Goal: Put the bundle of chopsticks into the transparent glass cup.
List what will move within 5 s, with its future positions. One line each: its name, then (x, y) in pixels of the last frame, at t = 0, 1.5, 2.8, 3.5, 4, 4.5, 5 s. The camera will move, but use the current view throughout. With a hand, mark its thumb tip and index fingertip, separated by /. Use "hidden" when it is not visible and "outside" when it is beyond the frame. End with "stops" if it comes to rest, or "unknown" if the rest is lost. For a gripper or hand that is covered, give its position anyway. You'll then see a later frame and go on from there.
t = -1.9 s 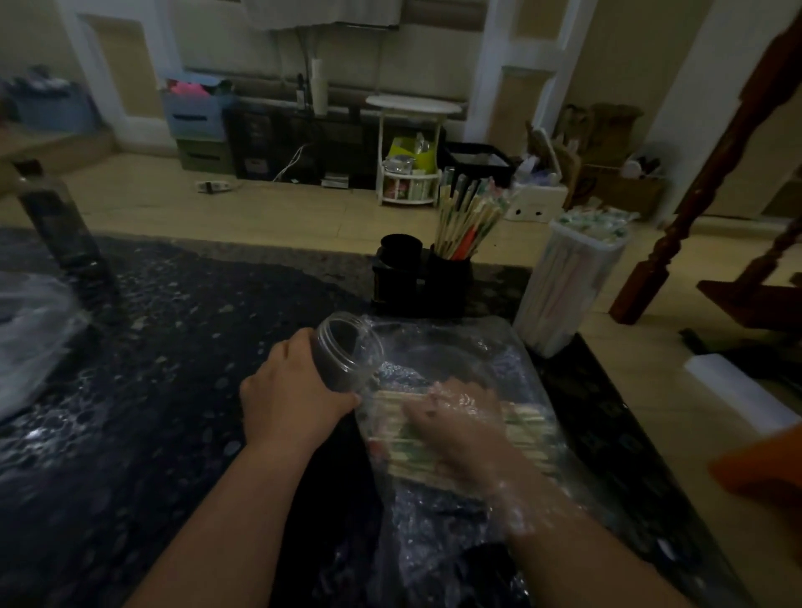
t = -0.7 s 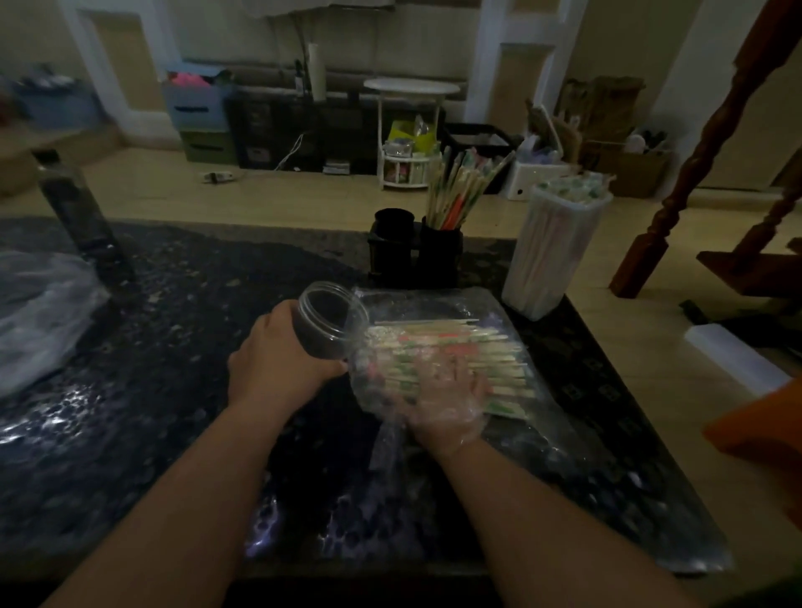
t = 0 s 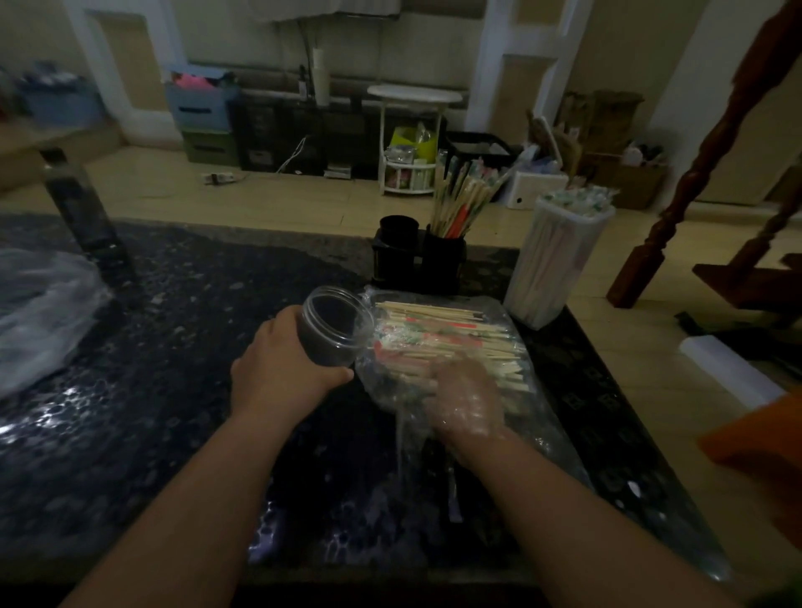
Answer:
clear glass cup: (328, 332) (333, 338) (330, 355) (322, 372) (334, 361) (330, 368) (335, 362)
bundle of wrapped chopsticks: hidden hidden hidden (504, 474) (480, 401) (502, 361) (481, 351)
left hand: (357, 371)/(309, 317) (358, 376)/(312, 319) (357, 399)/(309, 339) (346, 426)/(294, 345) (351, 412)/(311, 327) (341, 410)/(309, 327) (353, 404)/(321, 322)
right hand: (427, 389)/(430, 374) (435, 384)/(430, 384) (418, 408)/(418, 383) (441, 453)/(434, 439) (425, 389)/(452, 403) (497, 313)/(483, 337) (476, 318)/(471, 338)

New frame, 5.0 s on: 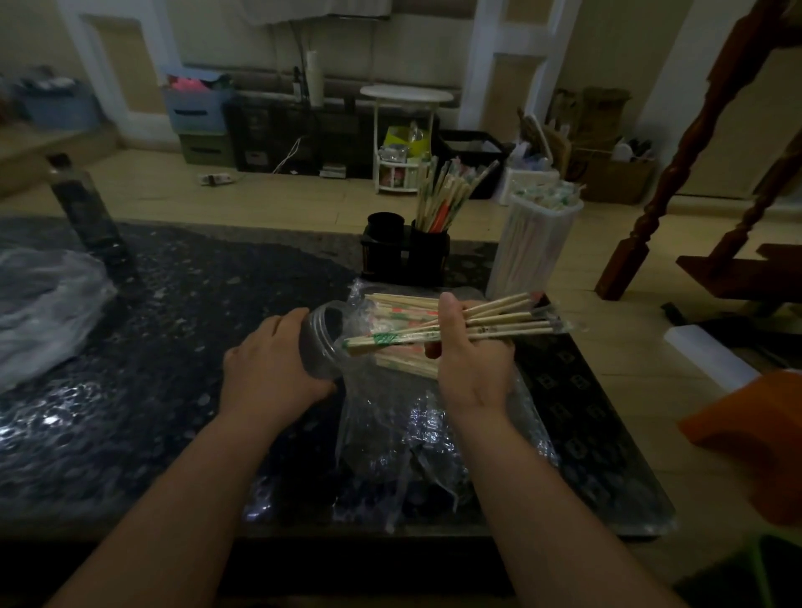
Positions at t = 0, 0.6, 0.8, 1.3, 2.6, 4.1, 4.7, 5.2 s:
clear glass cup: (321, 342) (317, 336) (313, 333) (316, 338) (314, 326) (311, 332) (308, 334) (316, 336)
bundle of wrapped chopsticks: (445, 327) (369, 337) (364, 329) (364, 332) (363, 321) (360, 326) (351, 329) (357, 337)
bundle of green-printed wrapped chopsticks: hidden hidden hidden hidden (443, 401) (452, 343) (473, 314) (463, 309)
left hand: (337, 380)/(308, 307) (342, 378)/(300, 300) (338, 377)/(290, 303) (339, 381)/(292, 308) (339, 369)/(290, 299) (333, 374)/(289, 308) (328, 373)/(276, 308) (335, 373)/(293, 303)
right hand: (441, 299)/(436, 316) (397, 345)/(414, 336) (423, 386)/(422, 393) (417, 447)/(402, 444) (425, 402)/(425, 379) (404, 332)/(426, 341) (473, 280)/(453, 308) (447, 284)/(436, 302)

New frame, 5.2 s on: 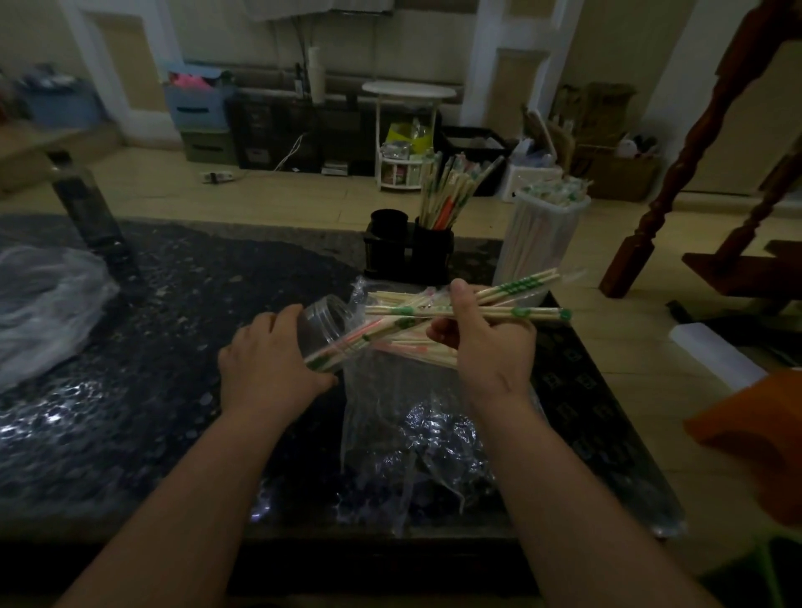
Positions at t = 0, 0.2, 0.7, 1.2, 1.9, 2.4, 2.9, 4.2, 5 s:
bundle of green-printed wrapped chopsticks: (470, 307) (470, 305) (381, 335) (370, 328) hidden hidden hidden hidden hidden
bundle of chopsticks with red wrapper: hidden hidden hidden hidden hidden hidden hidden (436, 404) (471, 317)
left hand: (338, 373)/(296, 301) (339, 371)/(297, 301) (347, 371)/(303, 299) (344, 370)/(292, 301) (347, 361)/(297, 294) (351, 360)/(302, 293) (351, 363)/(302, 296) (339, 376)/(289, 307) (334, 372)/(284, 309)
right hand: (454, 282)/(442, 301) (456, 281)/(452, 291) (428, 317)/(429, 312) (423, 440)/(425, 444) (421, 391)/(431, 375) (423, 364)/(425, 360) (408, 380)/(414, 375) (379, 417)/(406, 410) (457, 282)/(447, 325)

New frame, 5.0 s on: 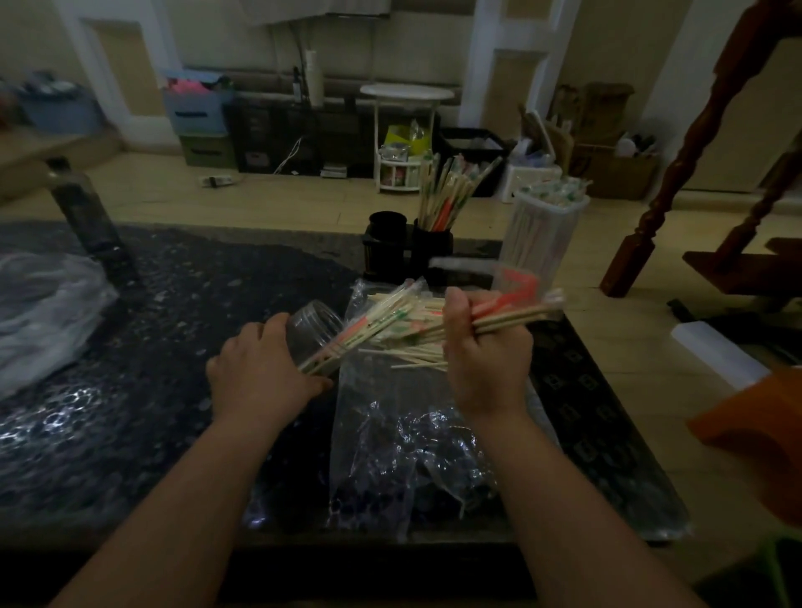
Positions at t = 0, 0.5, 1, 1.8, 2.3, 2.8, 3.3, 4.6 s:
clear glass cup: (309, 340) (316, 342) (321, 343) (327, 342) (317, 339) (316, 339) (323, 328) (326, 327)
bundle of chopsticks with red wrapper: (470, 320) (461, 318) (403, 333) (378, 335) (367, 327) (365, 326) (374, 315) (372, 314)
left hand: (334, 377)/(282, 313) (337, 379)/(293, 311) (339, 379)/(300, 310) (347, 377)/(308, 304) (342, 377)/(292, 308) (341, 376)/(290, 309) (347, 364)/(296, 298) (349, 362)/(300, 299)
right hand: (456, 285)/(446, 328) (464, 284)/(451, 312) (431, 303)/(440, 307) (438, 309)/(443, 300) (426, 381)/(422, 396) (430, 457)/(402, 435) (426, 409)/(424, 375) (413, 375)/(422, 360)

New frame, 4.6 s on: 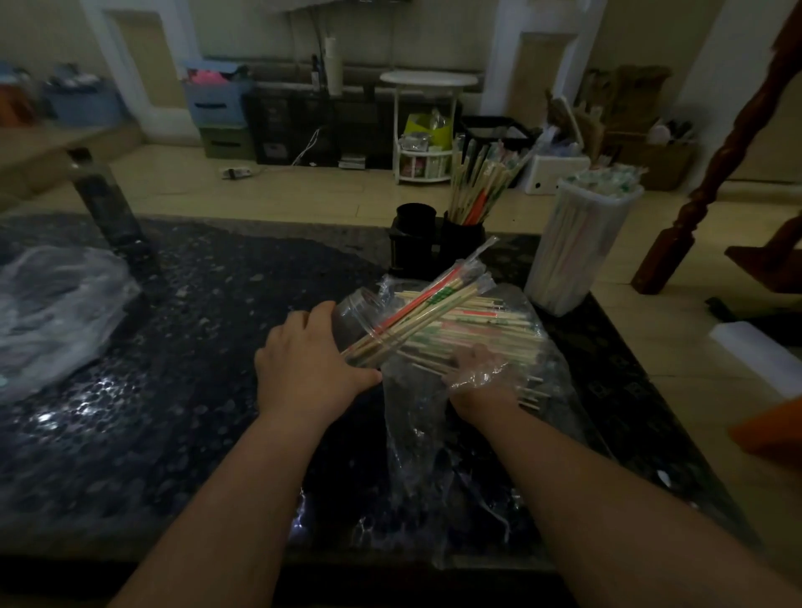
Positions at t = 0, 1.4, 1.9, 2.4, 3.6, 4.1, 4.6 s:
clear glass cup: (358, 330) (354, 331) (354, 334) (350, 344) (346, 349) (363, 348) (359, 345)
bundle of bare wooden chopsticks: hidden (478, 400) (476, 422) (499, 427) (533, 327) (458, 343) (428, 344)
left hand: (383, 369)/(330, 299) (381, 374)/(327, 301) (381, 378)/(327, 303) (377, 391)/(326, 315) (367, 388)/(318, 322) (381, 385)/(341, 313) (379, 387)/(336, 311)
right hand: (446, 379)/(453, 363) (460, 404)/(460, 389) (444, 420)/(449, 403) (453, 438)/(463, 432) (535, 273)/(510, 322) (460, 295)/(469, 316) (488, 299)/(487, 294)

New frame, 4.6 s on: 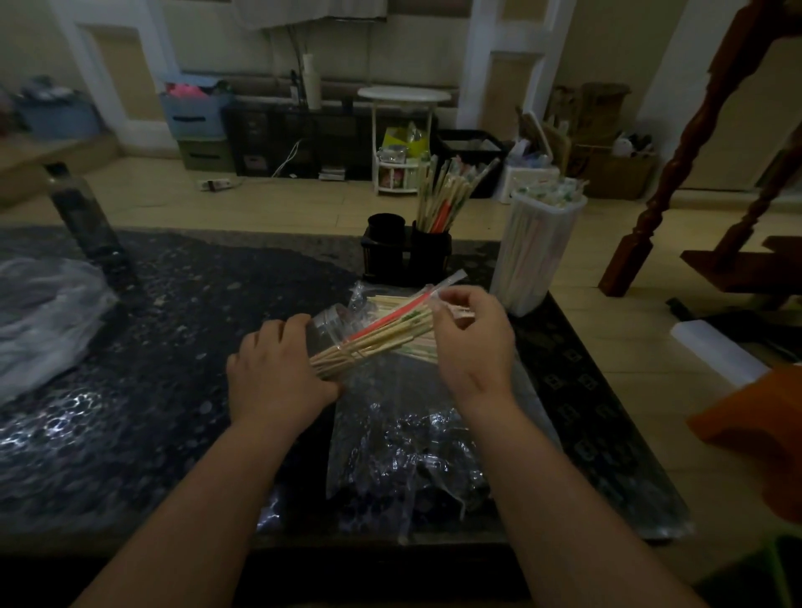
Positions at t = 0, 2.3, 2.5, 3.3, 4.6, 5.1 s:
clear glass cup: (326, 343) (323, 327) (325, 327) (324, 332) (309, 347) (313, 349)
bundle of green-printed wrapped chopsticks: hidden hidden (431, 372) (445, 407) (479, 318) (491, 318)
left hand: (345, 381)/(305, 313) (351, 361)/(297, 304) (353, 361)/(298, 304) (353, 369)/(300, 308) (333, 381)/(282, 323) (334, 384)/(289, 322)

